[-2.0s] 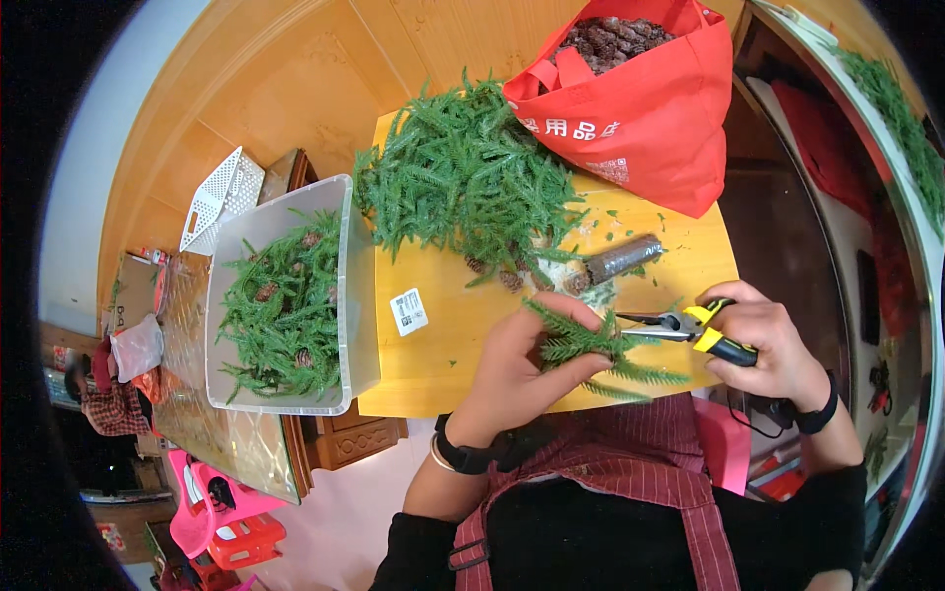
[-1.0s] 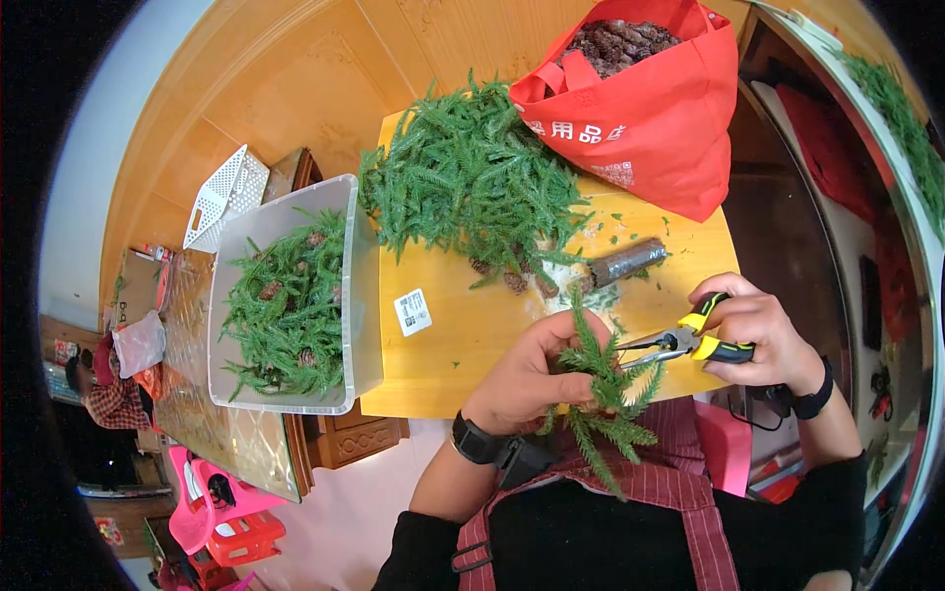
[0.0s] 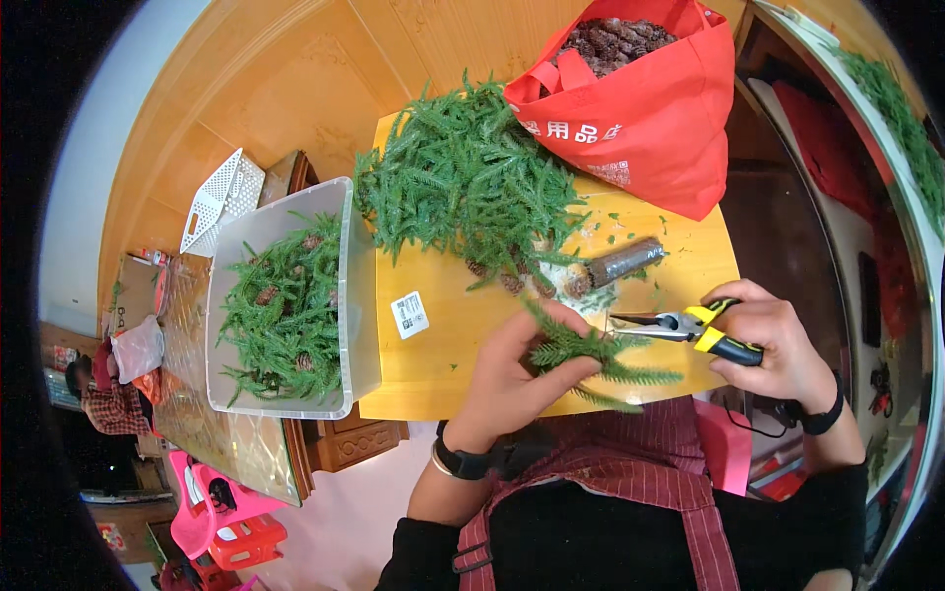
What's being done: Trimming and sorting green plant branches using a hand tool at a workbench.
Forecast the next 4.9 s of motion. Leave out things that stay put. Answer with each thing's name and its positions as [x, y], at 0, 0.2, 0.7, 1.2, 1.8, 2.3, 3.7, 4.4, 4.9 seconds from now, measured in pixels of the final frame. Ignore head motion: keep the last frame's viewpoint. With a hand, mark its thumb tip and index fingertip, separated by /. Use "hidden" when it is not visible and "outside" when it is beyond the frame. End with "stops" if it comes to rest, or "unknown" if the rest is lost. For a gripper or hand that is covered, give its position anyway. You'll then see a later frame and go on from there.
yellow and black needle-nose pliers: [691, 328] [690, 326] [685, 338] [686, 325] [684, 344] [689, 329] [693, 319] [693, 335] [726, 308]
green fir sprig with pine cone: [594, 352] [604, 379] [605, 391] [598, 325] [596, 393] [594, 344] [597, 353] [602, 382] [593, 338]
left hand: [590, 362]/[582, 329] [600, 382]/[592, 337] [603, 388]/[588, 353] [588, 346]/[585, 325] [595, 392]/[584, 356] [591, 355]/[587, 333] [597, 362]/[591, 334] [598, 388]/[593, 345] [594, 356]/[582, 333]
right hand: [717, 370]/[729, 353] [717, 367]/[722, 345] [708, 366]/[716, 350] [712, 361]/[732, 354] [705, 374]/[721, 356] [715, 370]/[729, 355] [719, 360]/[722, 340] [716, 357]/[741, 349] [739, 358]/[745, 335]

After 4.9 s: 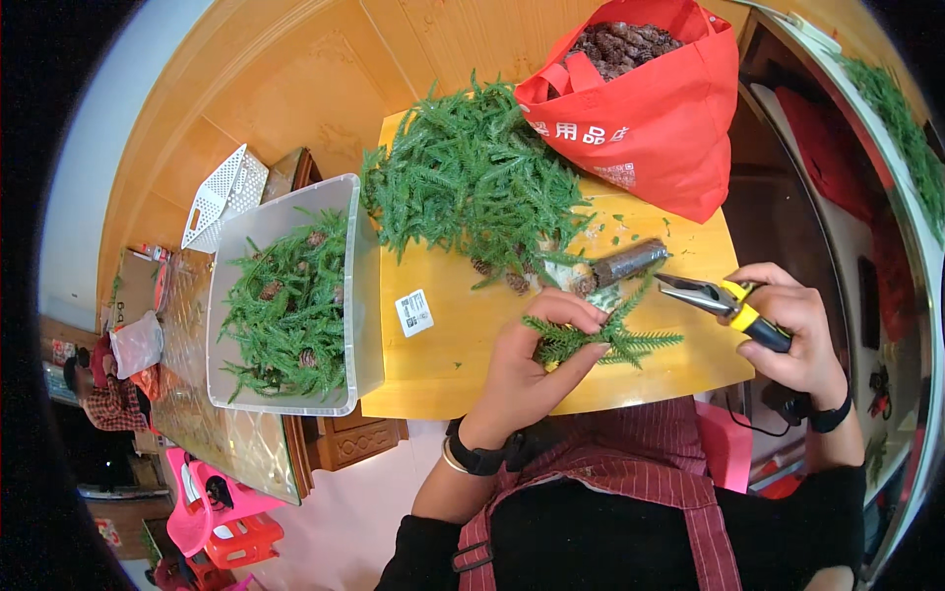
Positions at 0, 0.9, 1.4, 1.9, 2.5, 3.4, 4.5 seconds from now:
yellow and black needle-nose pliers: [728, 306] [693, 330] [689, 328] [694, 340] [701, 362] [690, 358] [675, 315]
green fir sprig with pine cone: [600, 335] [597, 337] [599, 335] [598, 342] [603, 356] [592, 340] [569, 326]
left hand: [600, 353]/[589, 330] [601, 350]/[586, 325] [606, 349]/[589, 322] [600, 350]/[592, 324] [612, 366]/[613, 337] [601, 354]/[597, 329] [578, 339]/[563, 313]
right hand: [741, 355]/[747, 332] [719, 371]/[730, 352] [717, 364]/[731, 353] [724, 372]/[756, 356] [741, 385]/[738, 387] [747, 375]/[717, 413] [704, 356]/[707, 322]

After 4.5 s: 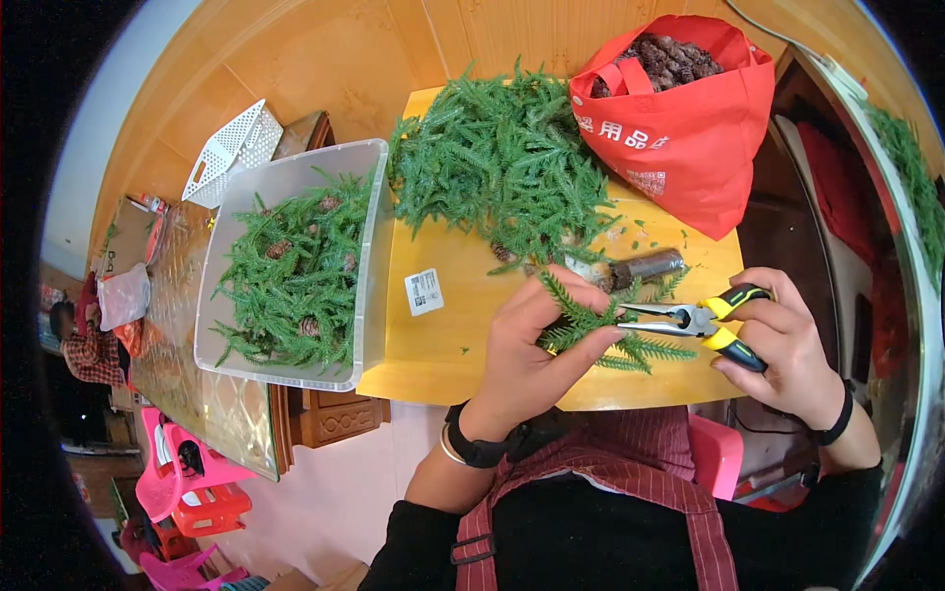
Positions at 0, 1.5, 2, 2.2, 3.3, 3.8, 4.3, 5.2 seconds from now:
green fir sprig with pine cone: [605, 319] [608, 319] [613, 317] [619, 315] [612, 330] [608, 340] [606, 321] [609, 319]
right hand: [722, 364]/[730, 332] [710, 358]/[737, 334] [709, 374]/[724, 336] [718, 380]/[727, 340] [708, 369]/[736, 343] [711, 385]/[726, 344] [706, 386]/[730, 348] [702, 377]/[730, 347]

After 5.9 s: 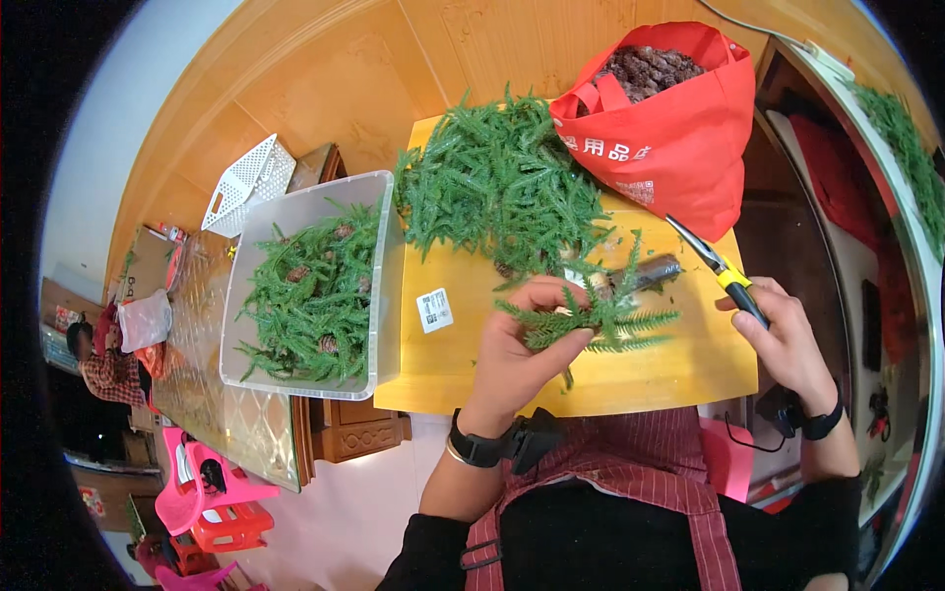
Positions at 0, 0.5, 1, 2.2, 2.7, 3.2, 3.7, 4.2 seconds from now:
yellow and black needle-nose pliers: [723, 270] [710, 287] [703, 283] [706, 294] stops
green fir sprig with pine cone: [592, 318] [583, 297] [574, 296] [235, 240] hidden hidden hidden hidden
green fir sprig: hidden hidden hidden hidden hidden hidden [588, 215] [582, 271]
left hand: [584, 331]/[575, 301] [575, 325]/[569, 316] [568, 344]/[583, 337] [219, 232]/[218, 229] [288, 185]/[303, 141] [454, 247]/[459, 231] [513, 265]/[505, 241] [556, 275]/[542, 240]
right hand: [737, 324]/[735, 311] [718, 330]/[729, 314] [713, 336]/[721, 312] [724, 340]/[730, 325] [720, 342]/[724, 326] [591, 217]/[593, 198] [604, 193]/[588, 184] [619, 230]/[602, 226]

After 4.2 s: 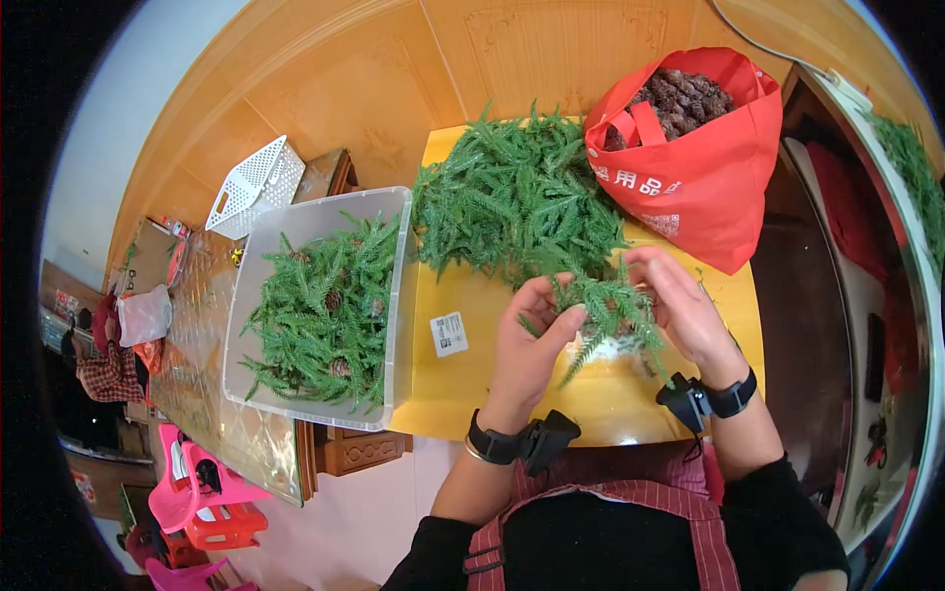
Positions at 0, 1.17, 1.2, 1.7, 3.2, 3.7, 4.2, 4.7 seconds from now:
green fir sprig: [605, 310] [622, 333] [622, 333] [616, 333] [628, 335] [626, 327] [636, 332] [640, 335]
left hand: [581, 315]/[566, 276] [608, 336]/[608, 311] [610, 336]/[609, 312] [603, 323]/[598, 315] [582, 319]/[600, 308] [605, 341]/[601, 304] [619, 357]/[601, 294] [598, 333]/[599, 290]
right hand: [645, 271]/[626, 264] [649, 327]/[644, 298] [648, 328]/[643, 298] [645, 335]/[637, 292] [651, 330]/[630, 291] [643, 354]/[638, 283] [620, 387]/[641, 287] [625, 370]/[647, 298]

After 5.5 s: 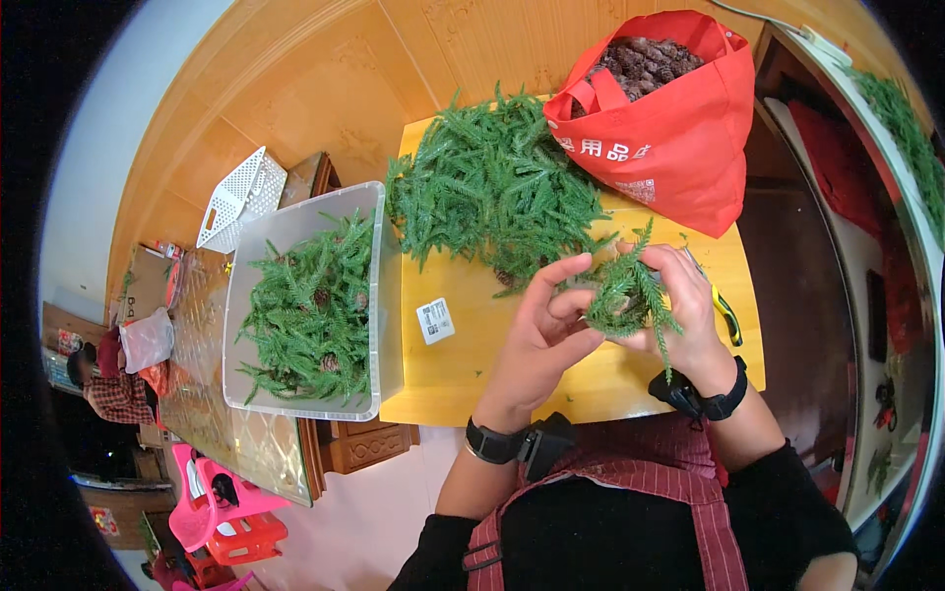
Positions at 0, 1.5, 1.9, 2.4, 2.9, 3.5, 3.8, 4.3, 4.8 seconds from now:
green fir sprig: [629, 294] [634, 279] [635, 293] [631, 294] [626, 298] [627, 311] [635, 306] [643, 311] [642, 317]
left hand: [601, 334]/[583, 260] [588, 344]/[583, 329] [581, 379]/[579, 371] [541, 328]/[546, 286] [565, 301]/[556, 257] [585, 304]/[582, 281] [602, 301]/[594, 284] [598, 293]/[592, 281] [597, 289]/[596, 278]
right hand: [608, 321]/[638, 256] [667, 234]/[658, 230] [673, 233]/[651, 232] [680, 237]/[666, 221] [713, 238]/[688, 247] [634, 332]/[623, 271] [642, 306]/[636, 282] [668, 304]/[639, 255] [646, 313]/[620, 260]

